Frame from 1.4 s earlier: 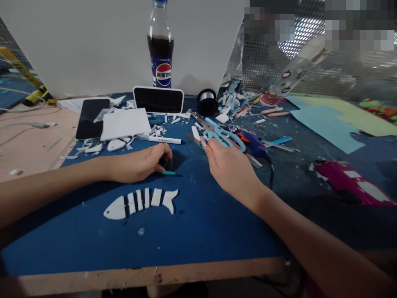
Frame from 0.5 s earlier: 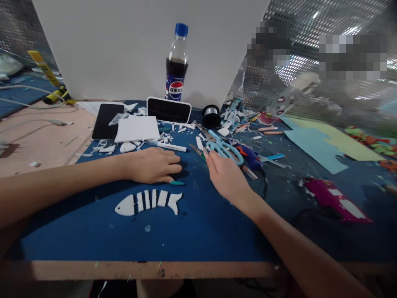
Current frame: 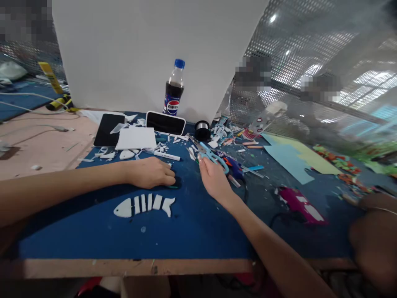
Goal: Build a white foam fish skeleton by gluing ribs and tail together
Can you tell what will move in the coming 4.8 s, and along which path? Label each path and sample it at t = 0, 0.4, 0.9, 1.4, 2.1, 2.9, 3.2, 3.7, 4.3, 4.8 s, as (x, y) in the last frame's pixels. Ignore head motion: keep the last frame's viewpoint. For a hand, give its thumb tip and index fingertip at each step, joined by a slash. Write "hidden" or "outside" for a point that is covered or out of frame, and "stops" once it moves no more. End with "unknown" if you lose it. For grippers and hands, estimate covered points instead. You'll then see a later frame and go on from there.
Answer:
green craft knife: (200, 160) (199, 157) (197, 157) (197, 158) (197, 159) (221, 154) (224, 153) (219, 154) (190, 172) (198, 170)
left hand: (171, 181)/(165, 186) (170, 182)/(165, 185) (171, 181)/(165, 183) (171, 182)/(171, 184) (172, 181)/(169, 184) (187, 158)/(190, 162) (176, 168)/(175, 171) (189, 132)/(195, 124) (135, 229)/(147, 178) (141, 203)/(154, 170)
right hand: (199, 159)/(204, 171) (200, 155)/(203, 169) (198, 154)/(201, 169) (196, 152)/(198, 169) (197, 145)/(198, 163) (225, 147)/(219, 162) (226, 148)/(222, 162) (224, 149)/(218, 161) (189, 175)/(191, 174) (194, 169)/(197, 166)

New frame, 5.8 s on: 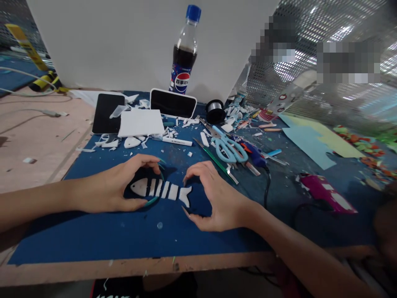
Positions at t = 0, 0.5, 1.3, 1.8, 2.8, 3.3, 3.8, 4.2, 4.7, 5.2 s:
white foam fish skeleton: (161, 189) (161, 187) (162, 183) (167, 173) (176, 158) stops
black spool of clear line: (215, 111) (215, 111) (215, 111) (215, 111) (215, 111) (218, 112) (221, 101) (224, 112) (205, 85) (175, 72)
left hand: (147, 199)/(160, 163) (147, 197)/(158, 163) (153, 191)/(159, 159) (156, 176)/(161, 151) (171, 162)/(172, 138) (233, 115)/(233, 91) (226, 115)/(231, 98) (244, 115)/(242, 105) (201, 79)/(215, 66) (158, 77)/(181, 50)
right hand: (192, 209)/(187, 184) (193, 201)/(188, 179) (194, 195)/(189, 172) (196, 183)/(194, 162) (202, 171)/(202, 151) (233, 160)/(251, 141) (221, 166)/(231, 151) (240, 146)/(257, 130) (249, 67)/(233, 107) outside/(226, 50)

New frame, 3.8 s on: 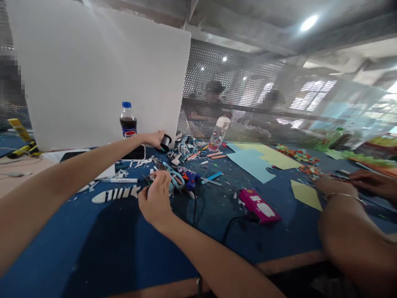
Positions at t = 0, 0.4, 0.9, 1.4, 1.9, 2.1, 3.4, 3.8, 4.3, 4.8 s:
black spool of clear line: (166, 142) (146, 152) (115, 140) (104, 134) (110, 138) (110, 138) (123, 161) (122, 161) (109, 162) (109, 162)
left hand: (165, 152)/(169, 140) (138, 153)/(149, 146) (99, 140)/(118, 131) (82, 140)/(105, 124) (92, 143)/(109, 128) (93, 144)/(110, 127) (124, 165)/(128, 150) (125, 162)/(129, 147) (96, 128)/(105, 135) (71, 104)/(85, 110)
right hand: (147, 192)/(149, 178) (151, 173)/(166, 160) (107, 136)/(120, 151) (124, 97)/(125, 123) (105, 114)/(119, 139) (108, 118)/(119, 142) (145, 88)/(148, 105) (123, 85)/(135, 110) (76, 92)/(101, 121) (74, 142)/(79, 143)

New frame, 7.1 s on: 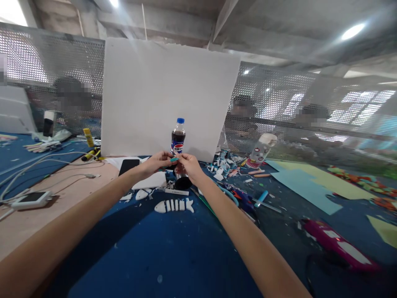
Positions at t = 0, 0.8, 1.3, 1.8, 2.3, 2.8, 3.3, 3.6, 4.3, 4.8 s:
left hand: (175, 161)/(173, 157) (168, 155)/(168, 154) (169, 155)/(167, 153) (169, 158)/(169, 153) (167, 159)/(169, 150) (169, 158)/(172, 150) (171, 161)/(175, 154) (172, 162)/(177, 156) (173, 160)/(176, 156) (175, 159)/(177, 156)
right hand: (174, 153)/(175, 159) (175, 155)/(175, 161) (189, 149)/(187, 150) (183, 153)/(183, 155) (176, 158)/(176, 163) (171, 162)/(173, 165) (170, 163)/(173, 164) (168, 164)/(172, 161) (170, 171)/(169, 170) (168, 170)/(172, 173)

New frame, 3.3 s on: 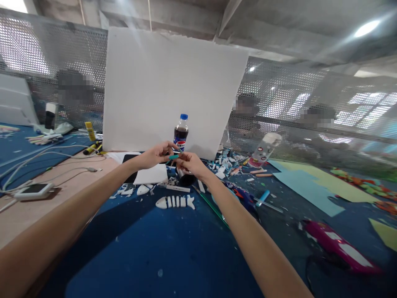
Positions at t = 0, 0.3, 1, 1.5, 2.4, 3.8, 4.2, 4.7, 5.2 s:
left hand: (174, 157)/(178, 151) (175, 158)/(179, 153) (176, 156)/(179, 153) (178, 156)/(180, 153) (173, 157)/(163, 163) (161, 132)/(160, 138) (161, 130)/(160, 136) (158, 122)/(155, 129) (153, 121)/(154, 125)
right hand: (173, 159)/(175, 161) (170, 160)/(174, 157) (173, 167)/(171, 167) (171, 166)/(174, 169) (178, 153)/(175, 155) (173, 164)/(170, 159) (170, 162)/(170, 163) (172, 164)/(170, 165) (169, 159)/(168, 161)

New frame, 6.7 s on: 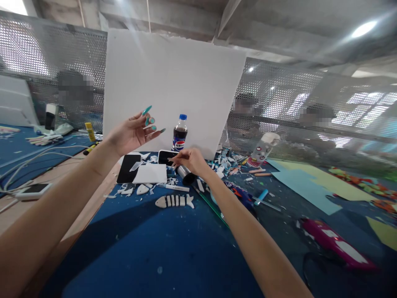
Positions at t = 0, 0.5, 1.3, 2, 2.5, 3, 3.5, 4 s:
left hand: (149, 114)/(148, 117) (149, 115)/(145, 119) (166, 155)/(166, 158) (165, 133)/(163, 138) (177, 152)/(173, 145) (170, 145)/(169, 141) stops
right hand: (171, 160)/(173, 162) (170, 168)/(174, 169) (189, 136)/(180, 134) (175, 146)/(173, 157) (176, 142)/(178, 153) (181, 140)/(181, 147) (180, 139)/(178, 150) (182, 139)/(179, 142)

